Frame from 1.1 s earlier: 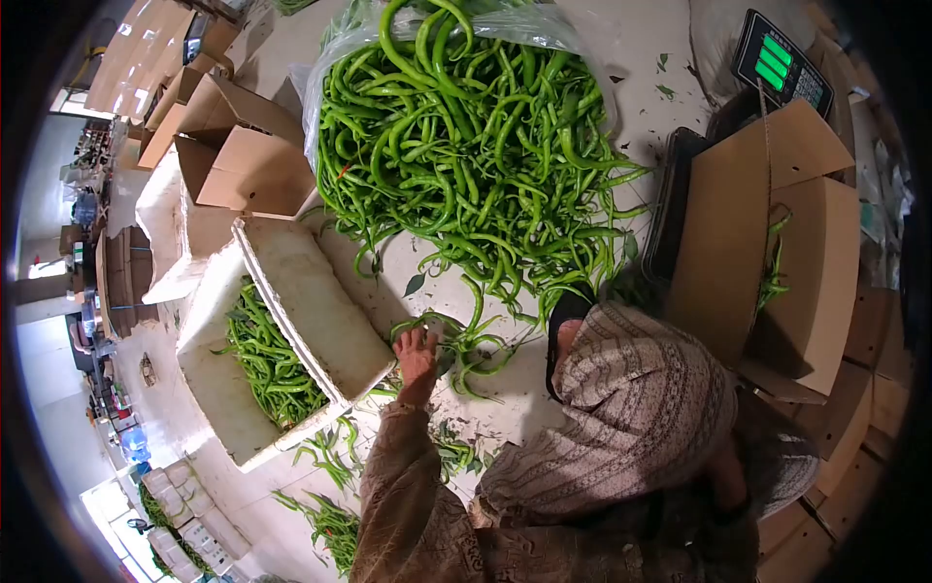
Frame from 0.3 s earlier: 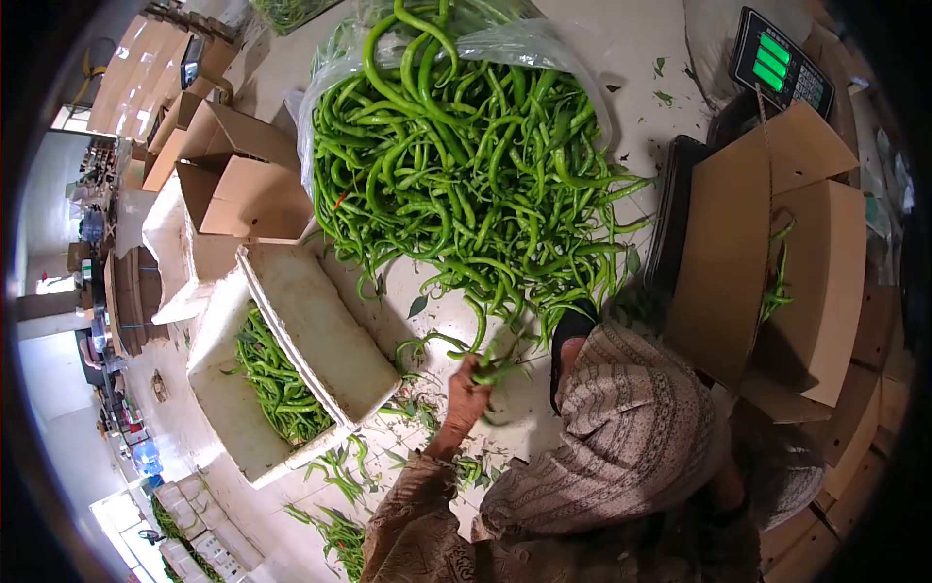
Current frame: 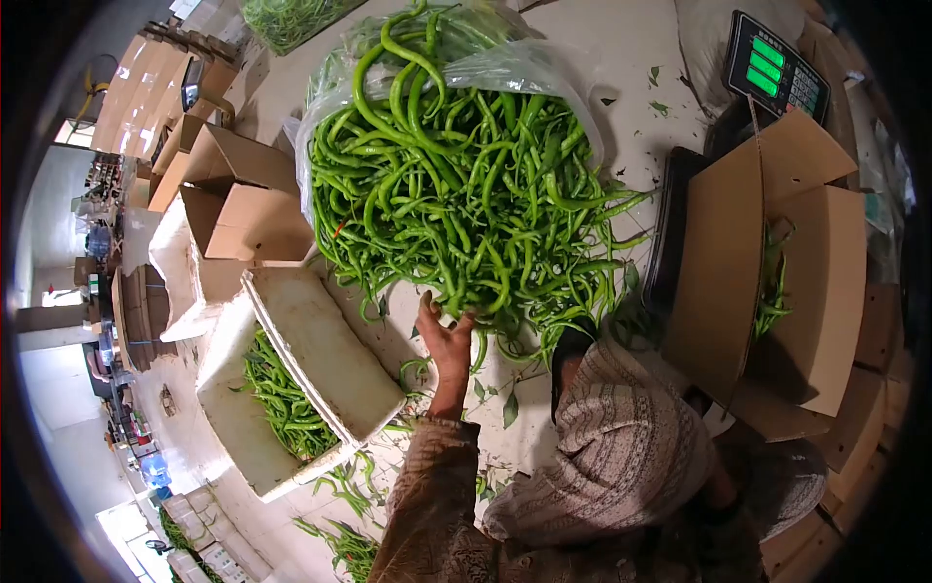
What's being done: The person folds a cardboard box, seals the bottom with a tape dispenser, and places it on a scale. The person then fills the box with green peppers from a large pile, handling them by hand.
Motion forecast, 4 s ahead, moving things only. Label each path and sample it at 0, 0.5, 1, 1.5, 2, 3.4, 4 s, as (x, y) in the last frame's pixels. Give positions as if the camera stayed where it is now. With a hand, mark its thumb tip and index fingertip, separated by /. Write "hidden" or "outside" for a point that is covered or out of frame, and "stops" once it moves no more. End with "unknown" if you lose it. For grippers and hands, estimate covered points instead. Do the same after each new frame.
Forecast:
bunch of long green peppers: hidden hidden (474, 290) (473, 298) (376, 365) (561, 538) (560, 520)
a few long green peppers: hidden hidden hidden hidden hidden (778, 528) outside
left hand: (466, 310)/(430, 295) (485, 303)/(437, 285) (484, 314)/(453, 277) (474, 321)/(460, 301) (362, 365)/(353, 322) (552, 571)/(522, 482) (571, 527)/(544, 462)
right hand: (665, 427)/(660, 416) (656, 414)/(647, 408) (645, 419)/(638, 408) (641, 423)/(634, 409) (652, 432)/(654, 405) (794, 525)/(769, 531) outside

